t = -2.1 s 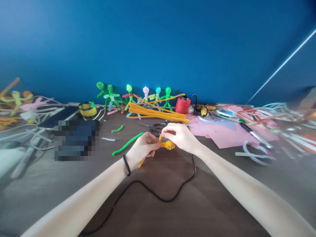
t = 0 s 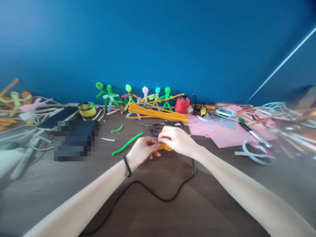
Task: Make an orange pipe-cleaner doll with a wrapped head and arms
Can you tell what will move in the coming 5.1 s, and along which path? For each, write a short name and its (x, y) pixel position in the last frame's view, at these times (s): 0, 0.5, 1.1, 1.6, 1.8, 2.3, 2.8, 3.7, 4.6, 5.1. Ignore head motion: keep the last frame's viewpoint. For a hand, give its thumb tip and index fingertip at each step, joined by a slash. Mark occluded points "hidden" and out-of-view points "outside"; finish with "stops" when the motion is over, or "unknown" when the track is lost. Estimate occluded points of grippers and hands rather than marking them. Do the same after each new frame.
orange pipe-cleaner doll: (160, 147) (150, 151) (149, 145) (149, 141) (152, 140) (151, 140) (155, 144) (161, 149) (149, 138) (156, 144)
left hand: (162, 145)/(160, 148) (159, 144)/(156, 140) (153, 137)/(154, 139) (152, 135)/(152, 134) (154, 135)/(154, 135) (156, 136)/(156, 137) (161, 141)/(159, 145) (163, 150)/(159, 143) (151, 135)/(144, 132) (161, 142)/(152, 138)
right hand: (160, 138)/(160, 143) (158, 140)/(159, 144) (156, 142)/(155, 145) (159, 138)/(160, 142) (159, 141)/(158, 142) (158, 141)/(158, 141) (166, 142)/(160, 143) (162, 140)/(162, 145) (159, 138)/(155, 139) (165, 143)/(163, 144)

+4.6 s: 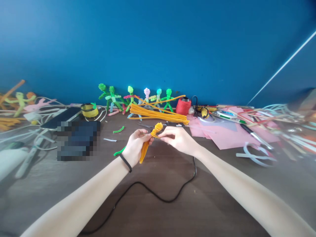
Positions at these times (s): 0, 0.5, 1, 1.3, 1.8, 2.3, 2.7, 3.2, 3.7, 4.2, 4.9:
orange pipe-cleaner doll: (151, 139) (158, 145) (162, 156) (160, 154) (152, 145) (153, 141) (153, 142) (155, 144) (157, 148) (162, 154) (156, 143)
left hand: (153, 136)/(146, 133) (163, 143)/(154, 139) (169, 156)/(161, 150) (165, 153)/(160, 147) (157, 141)/(155, 138) (155, 138)/(155, 135) (159, 137)/(157, 138) (160, 140)/(159, 142) (162, 146)/(162, 146) (165, 155)/(164, 147) (158, 144)/(154, 141)
right hand: (161, 139)/(157, 139) (167, 144)/(165, 145) (165, 146)/(162, 148) (161, 144)/(160, 149) (159, 143)/(156, 147) (160, 141)/(159, 142) (161, 142)/(159, 143) (161, 144)/(160, 144) (169, 142)/(162, 143) (166, 142)/(165, 144) (161, 141)/(160, 144)

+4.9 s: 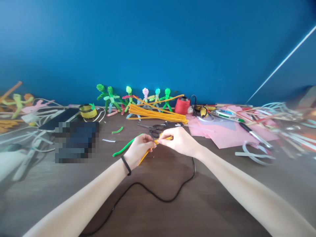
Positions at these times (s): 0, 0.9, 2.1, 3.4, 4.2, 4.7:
orange pipe-cleaner doll: (155, 143) (156, 150) (151, 144) (157, 148) (159, 153) (159, 150)
left hand: (157, 144)/(152, 141) (159, 150)/(159, 146) (156, 142)/(150, 141) (159, 149)/(155, 143) (159, 155)/(157, 150) (159, 152)/(156, 146)
right hand: (160, 141)/(159, 144) (166, 145)/(165, 145) (158, 139)/(159, 142) (166, 145)/(161, 141) (162, 146)/(162, 143) (162, 144)/(160, 140)

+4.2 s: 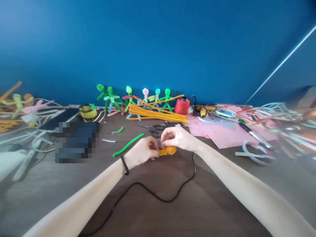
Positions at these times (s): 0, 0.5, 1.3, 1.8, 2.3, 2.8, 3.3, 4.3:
orange pipe-cleaner doll: (159, 153) (159, 150) (159, 147) (158, 148) (156, 146) (152, 153) (154, 148) (149, 136)
left hand: (159, 155)/(157, 150) (159, 152)/(156, 146) (157, 149)/(153, 144) (157, 148)/(153, 145) (157, 146)/(153, 144) (163, 147)/(160, 149) (162, 144)/(160, 150) (150, 138)/(153, 144)
right hand: (162, 146)/(162, 143) (162, 144)/(160, 140) (161, 152)/(162, 146) (162, 149)/(160, 150) (165, 147)/(160, 147) (166, 145)/(161, 147) (160, 143)/(157, 144) (150, 145)/(141, 144)

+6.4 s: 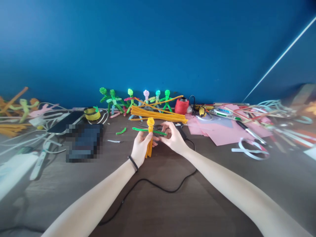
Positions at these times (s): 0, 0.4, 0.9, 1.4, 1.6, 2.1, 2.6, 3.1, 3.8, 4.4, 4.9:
orange pipe-cleaner doll: (150, 137) (152, 137) (153, 137) (149, 137) (147, 137) (148, 141) (146, 140) (148, 142) (149, 141) (151, 143) (152, 144)
long green pipe cleaner: (149, 131) (151, 131) (153, 133) (160, 127) (164, 123) (155, 136) (157, 137) (158, 137) (158, 140) (158, 143) (160, 146)
left hand: (154, 133)/(151, 132) (156, 133)/(153, 133) (157, 133)/(154, 133) (152, 133)/(150, 133) (151, 134)/(149, 132) (152, 133)/(155, 136) (156, 139)/(154, 137) (159, 139)/(155, 140) (160, 139)/(156, 140) (162, 142)/(160, 141) (164, 145)/(161, 144)
right hand: (160, 138)/(161, 127) (160, 134)/(158, 134) (160, 136)/(158, 133) (165, 131)/(164, 133) (167, 130)/(165, 129) (162, 136)/(157, 136) (159, 140)/(160, 141) (159, 140)/(161, 140) (159, 140)/(161, 139) (160, 140)/(158, 137) (162, 142)/(161, 140)

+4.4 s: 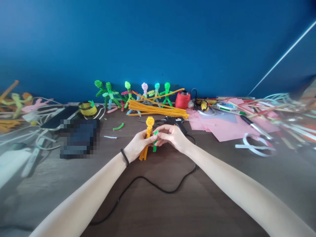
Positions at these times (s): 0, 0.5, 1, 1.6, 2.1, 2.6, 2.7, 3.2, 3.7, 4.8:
orange pipe-cleaner doll: (148, 138) (149, 139) (150, 141) (150, 143) (151, 143) (150, 143) (150, 143) (147, 138) (145, 138) (138, 133)
long green pipe cleaner: (156, 138) (157, 141) (158, 146) (158, 148) (158, 150) (158, 151) (158, 151) (156, 137) (155, 132) (158, 133)
left hand: (160, 137)/(158, 136) (162, 140)/(159, 139) (163, 145)/(159, 144) (163, 146)/(162, 147) (162, 147)/(163, 148) (163, 149)/(163, 149) (163, 149)/(163, 149) (159, 136)/(157, 135) (157, 135)/(155, 135) (148, 127)/(149, 127)
right hand: (158, 135)/(155, 132) (159, 137)/(158, 135) (162, 140)/(160, 138) (163, 142)/(160, 140) (162, 142)/(160, 140) (162, 144)/(162, 142) (162, 144)/(162, 142) (156, 141)/(157, 132) (160, 140)/(156, 129) (159, 137)/(160, 135)

